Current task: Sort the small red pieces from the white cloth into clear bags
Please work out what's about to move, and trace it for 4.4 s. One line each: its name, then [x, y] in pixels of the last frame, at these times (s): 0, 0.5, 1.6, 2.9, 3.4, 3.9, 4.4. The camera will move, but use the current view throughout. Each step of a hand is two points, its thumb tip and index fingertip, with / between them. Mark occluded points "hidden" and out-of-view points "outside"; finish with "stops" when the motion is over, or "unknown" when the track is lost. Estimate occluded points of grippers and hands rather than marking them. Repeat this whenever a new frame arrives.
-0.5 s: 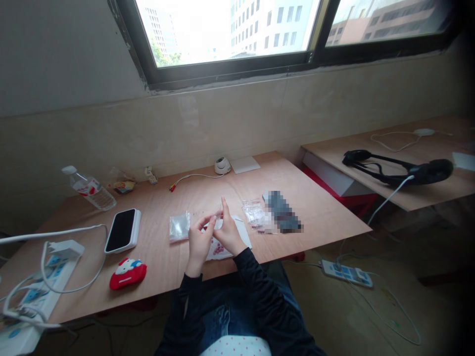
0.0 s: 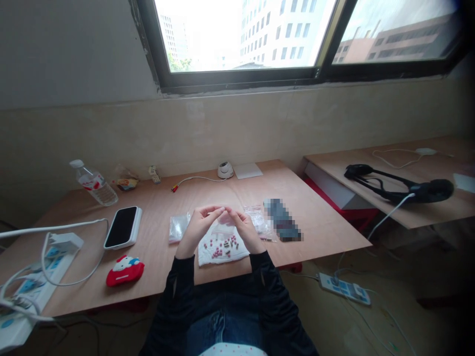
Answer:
small clear zip bag: [224, 220] [224, 225] [224, 221] [221, 213] [225, 202] [227, 198] [227, 197]
left hand: [224, 210]/[229, 210] [223, 210]/[227, 209] [219, 209]/[220, 213] [209, 205]/[218, 211] [226, 217]/[219, 229] [225, 216]/[219, 229] [224, 213]/[221, 220]
right hand: [229, 209]/[221, 215] [219, 230]/[214, 227] [222, 243]/[219, 248] [227, 232]/[224, 237] [236, 213]/[242, 225] [238, 213]/[248, 226] [236, 216]/[234, 219]

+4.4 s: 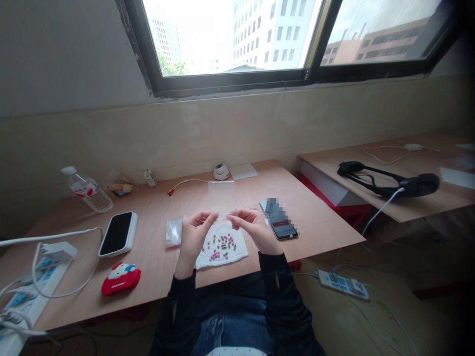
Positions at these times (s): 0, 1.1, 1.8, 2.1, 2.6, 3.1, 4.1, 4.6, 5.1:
small clear zip bag: [222, 199] [221, 197] [220, 198] [220, 198] [219, 198] [219, 198] [208, 198] [184, 216] [175, 229]
left hand: [219, 215]/[217, 222] [220, 218]/[219, 219] [222, 218]/[222, 220] [222, 218]/[222, 219] [223, 218]/[225, 217] [222, 217]/[224, 218] [211, 217]/[211, 217] [186, 222]/[186, 225] [170, 236]/[168, 239]
right hand: [231, 218]/[230, 220] [229, 214]/[229, 217] [227, 217]/[225, 220] [226, 216]/[226, 218] [226, 216]/[226, 218] [225, 215]/[225, 218] [223, 212]/[216, 215] [197, 222]/[196, 221] [186, 235]/[183, 237]

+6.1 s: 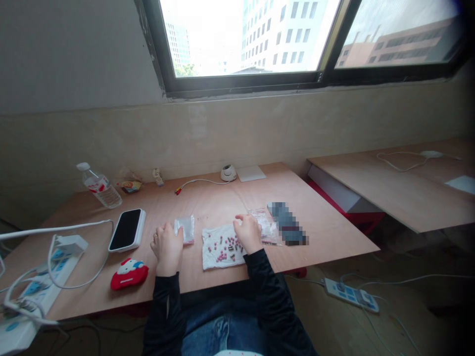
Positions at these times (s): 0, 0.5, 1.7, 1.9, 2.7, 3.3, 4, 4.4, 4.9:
small clear zip bag: [262, 223] [258, 219] [238, 237] [233, 234] stops
left hand: [180, 228]/[172, 225] [219, 226]/[217, 220] [235, 233]/[235, 242] [230, 229]/[230, 238] [231, 228]/[228, 238] [231, 231]/[229, 242] [230, 232]/[228, 242] [229, 234]/[227, 243] [231, 230]/[229, 241]
right hand: [237, 222]/[237, 218] [260, 229]/[263, 224] [239, 228]/[236, 229] [238, 222]/[239, 223] [230, 229]/[234, 241] [232, 234]/[235, 245] stops

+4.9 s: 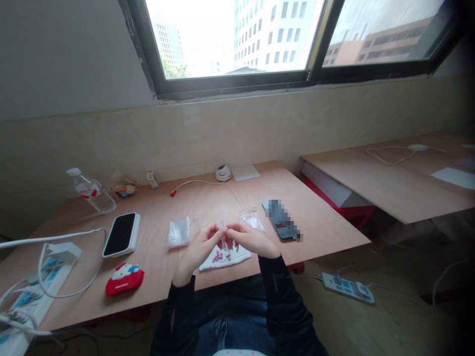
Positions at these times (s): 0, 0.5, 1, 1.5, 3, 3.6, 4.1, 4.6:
small clear zip bag: [223, 233] [222, 233] [221, 231] [218, 228] [215, 224] [218, 223] [236, 223] [243, 218]
left hand: [225, 230]/[224, 242] [223, 228]/[223, 242] [221, 226]/[221, 238] [219, 224]/[217, 235] [209, 222]/[211, 221] [210, 223]/[213, 220] [223, 236]/[221, 221] [227, 239]/[223, 225]
right hand: [226, 234]/[228, 246] [221, 230]/[225, 242] [221, 226]/[227, 240] [220, 224]/[225, 235] [219, 213]/[215, 217] [221, 214]/[216, 217] [236, 214]/[239, 214] [233, 217]/[246, 212]

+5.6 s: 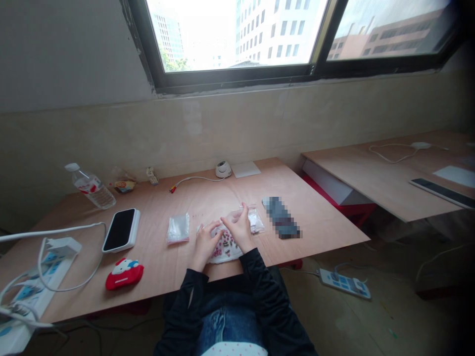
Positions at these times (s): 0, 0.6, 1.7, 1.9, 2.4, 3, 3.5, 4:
small clear zip bag: [234, 216] [233, 216] [220, 219] [220, 218] [227, 224] [230, 225] [216, 201] [216, 208]
left hand: [223, 231]/[224, 223] [219, 229]/[221, 224] [217, 226]/[216, 223] [217, 225]/[216, 222] [223, 230]/[225, 230] [225, 228]/[225, 233] [209, 216]/[208, 218] [209, 216]/[209, 219]
right hand: [223, 218]/[241, 202] [223, 219]/[237, 200] [225, 216]/[224, 214] [226, 214]/[224, 214] [231, 211]/[228, 210] [240, 206]/[237, 206] [228, 216]/[226, 215] [226, 217]/[225, 218]

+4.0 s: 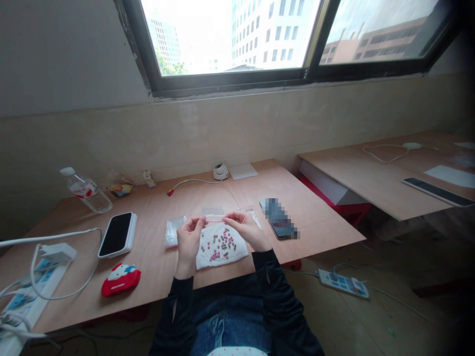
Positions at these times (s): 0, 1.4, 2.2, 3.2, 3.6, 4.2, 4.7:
small clear zip bag: [213, 211] [214, 209] [215, 208] [215, 208] [216, 207] [218, 207] [222, 207]
left hand: [206, 219]/[206, 222] [211, 222]/[211, 223] [216, 225]/[215, 225] [218, 225]/[219, 225] [217, 225]/[218, 225] [216, 223]/[220, 224] [218, 224]/[222, 221]
right hand: [223, 220]/[223, 221] [221, 220]/[219, 221] [221, 222]/[221, 222] [221, 222]/[220, 224] [219, 224]/[219, 224] [218, 224]/[218, 224] [216, 224]/[216, 229]

